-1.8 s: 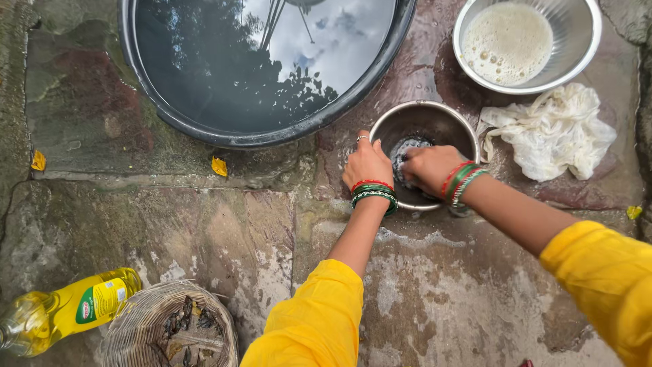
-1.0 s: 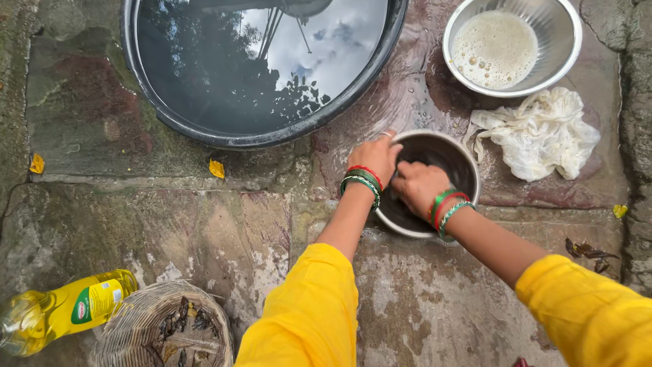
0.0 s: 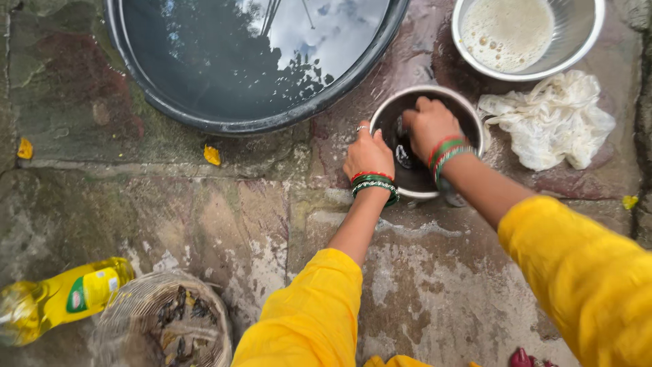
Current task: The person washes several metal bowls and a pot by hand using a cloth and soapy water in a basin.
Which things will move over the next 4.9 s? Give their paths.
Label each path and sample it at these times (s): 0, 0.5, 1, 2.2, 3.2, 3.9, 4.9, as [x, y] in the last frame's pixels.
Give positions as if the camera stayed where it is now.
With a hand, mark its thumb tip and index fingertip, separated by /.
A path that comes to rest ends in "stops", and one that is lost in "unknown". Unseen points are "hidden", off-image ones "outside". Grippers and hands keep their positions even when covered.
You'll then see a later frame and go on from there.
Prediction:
steel wool scrubber: [404, 126] [405, 149] [410, 153] [419, 127] [413, 166] [394, 133] [398, 136]
right hand: [416, 130]/[409, 126] [409, 159]/[410, 158] [418, 169]/[416, 164] [416, 129]/[415, 128] [417, 180]/[413, 169] [404, 140]/[401, 131] [410, 150]/[409, 141]

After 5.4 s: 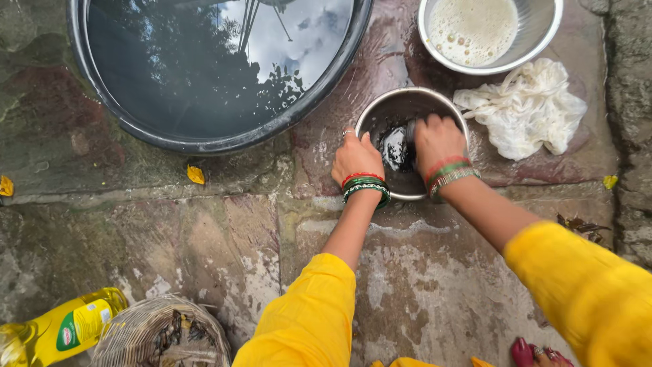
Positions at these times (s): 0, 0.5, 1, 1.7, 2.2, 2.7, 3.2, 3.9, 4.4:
small deep steel bowl: [412, 143] [413, 152] [408, 120] [391, 150] [397, 152] [406, 163] [404, 155] [394, 154] [386, 159]
steel wool scrubber: [413, 138] [417, 176] [378, 112] [401, 130] [372, 128] [406, 173] [385, 181] [376, 188] [466, 158]
left hand: [366, 138]/[352, 134] [368, 142]/[355, 138] [376, 156]/[359, 157] [344, 143]/[335, 143] [348, 145]/[336, 142] [373, 125]/[365, 128] [365, 144]/[363, 124] [355, 137]/[345, 127] [384, 221]/[382, 198]
right hand: [425, 148]/[422, 134] [434, 184]/[417, 181] [386, 122]/[384, 114] [397, 132]/[394, 130] [382, 136]/[387, 126] [421, 200]/[402, 181] [382, 207]/[379, 174] [390, 194]/[380, 176] [473, 154]/[471, 139]

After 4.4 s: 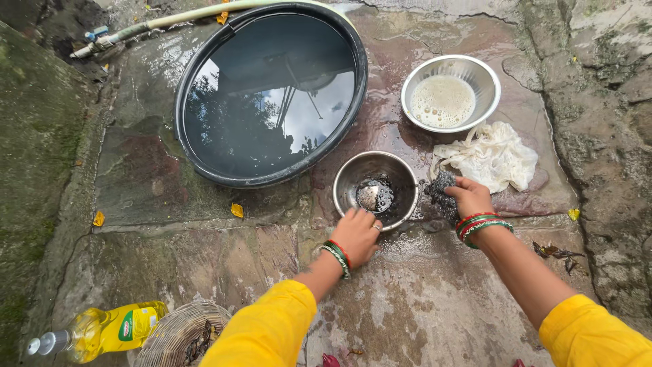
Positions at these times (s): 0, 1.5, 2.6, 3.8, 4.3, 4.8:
small deep steel bowl: [376, 191] [370, 132] [372, 148] [383, 134] [369, 147] [311, 103]
steel wool scrubber: [442, 193] [422, 114] [368, 122] [366, 132] [415, 131] hidden
left hand: [377, 241]/[374, 222] [314, 104]/[334, 123] [331, 115]/[349, 133] [319, 103]/[348, 122] [349, 106]/[345, 137] [275, 89]/[282, 97]
right hand: [446, 189]/[445, 178] [419, 105]/[419, 104] [366, 119]/[369, 101] [353, 162]/[351, 137] [420, 120]/[423, 122] [380, 114]/[386, 123]

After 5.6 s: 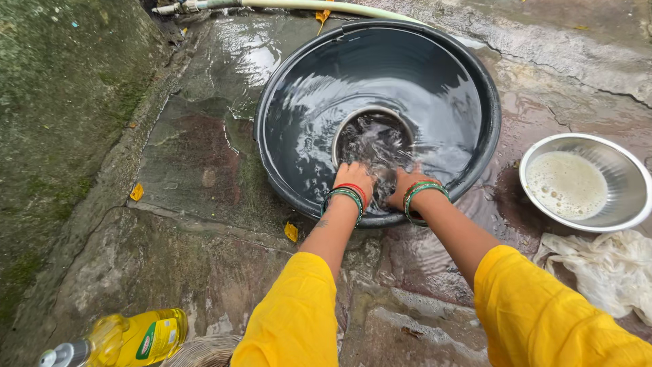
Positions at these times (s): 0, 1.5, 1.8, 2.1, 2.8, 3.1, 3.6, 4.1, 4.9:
small deep steel bowl: [374, 148] [447, 123] [454, 110] [462, 133] [456, 202] [476, 216] [476, 184] [462, 173] [462, 242]
steel wool scrubber: hidden [496, 281] [496, 281] [496, 281] [496, 281] [498, 269] [471, 232] [418, 241] [567, 245]
left hand: [365, 195]/[371, 181] [343, 178]/[343, 175] [384, 172]/[374, 164] [409, 158]/[380, 147] [413, 197]/[415, 181] [433, 209]/[439, 182] [428, 185]/[431, 158] [415, 177]/[415, 152] [427, 235]/[419, 223]
right hand: [390, 201]/[399, 172] [491, 124]/[494, 128] [502, 113]/[505, 119] [505, 152]/[518, 151] [504, 237]/[508, 237] [482, 279]/[500, 253] [467, 238]/[467, 217] [429, 264]/[420, 251] [547, 230]/[561, 231]

